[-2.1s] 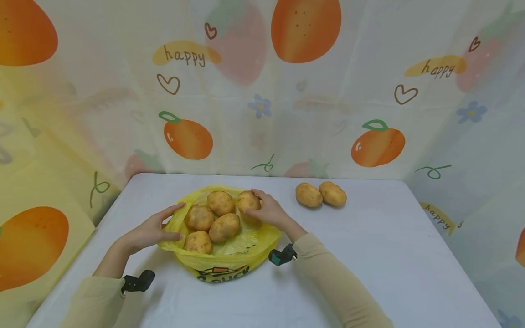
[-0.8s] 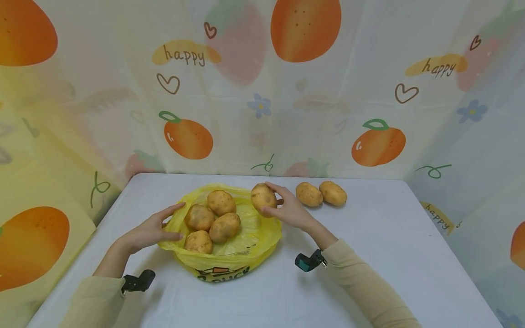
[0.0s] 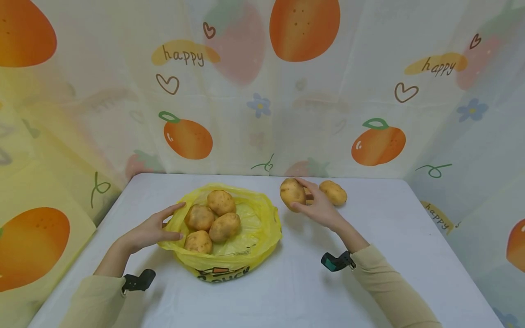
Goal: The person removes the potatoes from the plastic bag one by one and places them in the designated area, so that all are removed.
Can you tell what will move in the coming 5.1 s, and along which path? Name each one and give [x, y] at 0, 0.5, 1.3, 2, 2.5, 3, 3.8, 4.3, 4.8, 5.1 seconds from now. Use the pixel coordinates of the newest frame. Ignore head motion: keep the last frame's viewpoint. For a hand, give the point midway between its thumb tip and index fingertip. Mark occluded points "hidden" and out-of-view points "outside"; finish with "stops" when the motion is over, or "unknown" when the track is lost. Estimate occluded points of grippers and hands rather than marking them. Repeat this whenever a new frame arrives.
yellow-brown potato: [293, 193] [311, 190] [337, 184] [352, 180] [358, 184] [359, 190] [357, 193] stops
right hand: [288, 191] [308, 188] [333, 181] [347, 178] [354, 180] [355, 187] [353, 190] stops

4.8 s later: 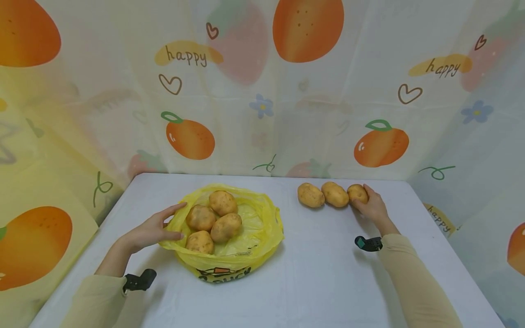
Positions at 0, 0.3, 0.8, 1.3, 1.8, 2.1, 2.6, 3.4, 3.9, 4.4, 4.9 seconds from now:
right hand: [355, 192] [354, 191] [356, 188] [349, 183] [328, 180] [313, 178] [291, 179] [261, 186] [247, 191] [236, 197] [226, 204]

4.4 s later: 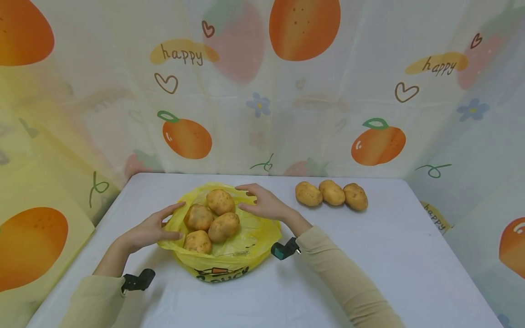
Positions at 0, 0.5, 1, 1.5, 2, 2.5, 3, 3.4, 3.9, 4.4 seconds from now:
right hand: [233, 197] [223, 204] [218, 210] [217, 217] [217, 220] [217, 223] [217, 225] [216, 222] [220, 216] [223, 214]

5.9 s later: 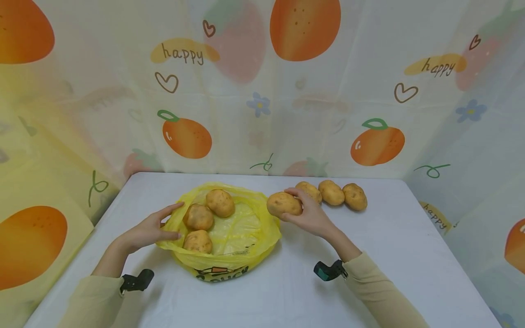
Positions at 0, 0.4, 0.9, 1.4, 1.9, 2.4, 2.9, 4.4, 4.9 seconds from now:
yellow-brown potato: [285, 205] [298, 208] [307, 212] [311, 216] stops
right hand: [278, 202] [292, 204] [300, 209] [305, 212] [307, 210] [308, 210] [308, 210] [290, 198] [262, 202]

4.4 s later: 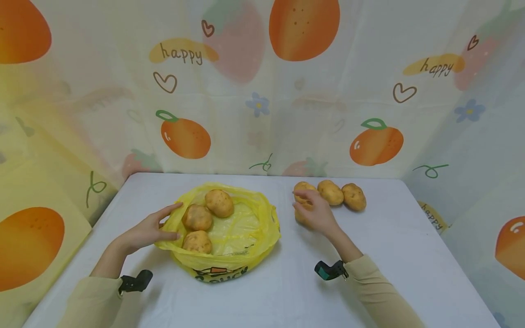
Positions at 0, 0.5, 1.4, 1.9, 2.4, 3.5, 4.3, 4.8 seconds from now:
yellow-brown potato: [196, 242] [196, 242] [196, 242] [196, 242] [196, 242] [197, 244] [204, 241] [212, 236]
right hand: [289, 198] [261, 202] [226, 222] [214, 227] [201, 234] [192, 238] [197, 239] [204, 233]

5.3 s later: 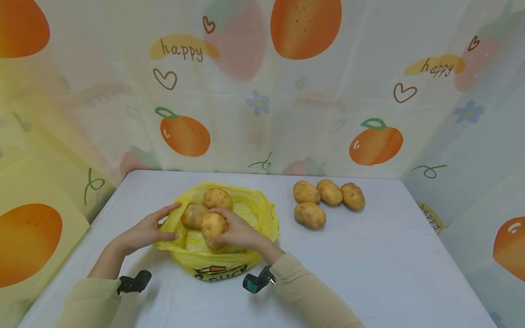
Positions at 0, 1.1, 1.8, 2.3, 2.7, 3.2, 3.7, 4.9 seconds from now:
yellow-brown potato: [215, 230] [237, 220] [258, 217] [284, 214] [307, 214] [329, 213] [341, 216] [338, 220]
right hand: [205, 225] [228, 215] [250, 211] [276, 208] [300, 208] [324, 207] [335, 208] [333, 211]

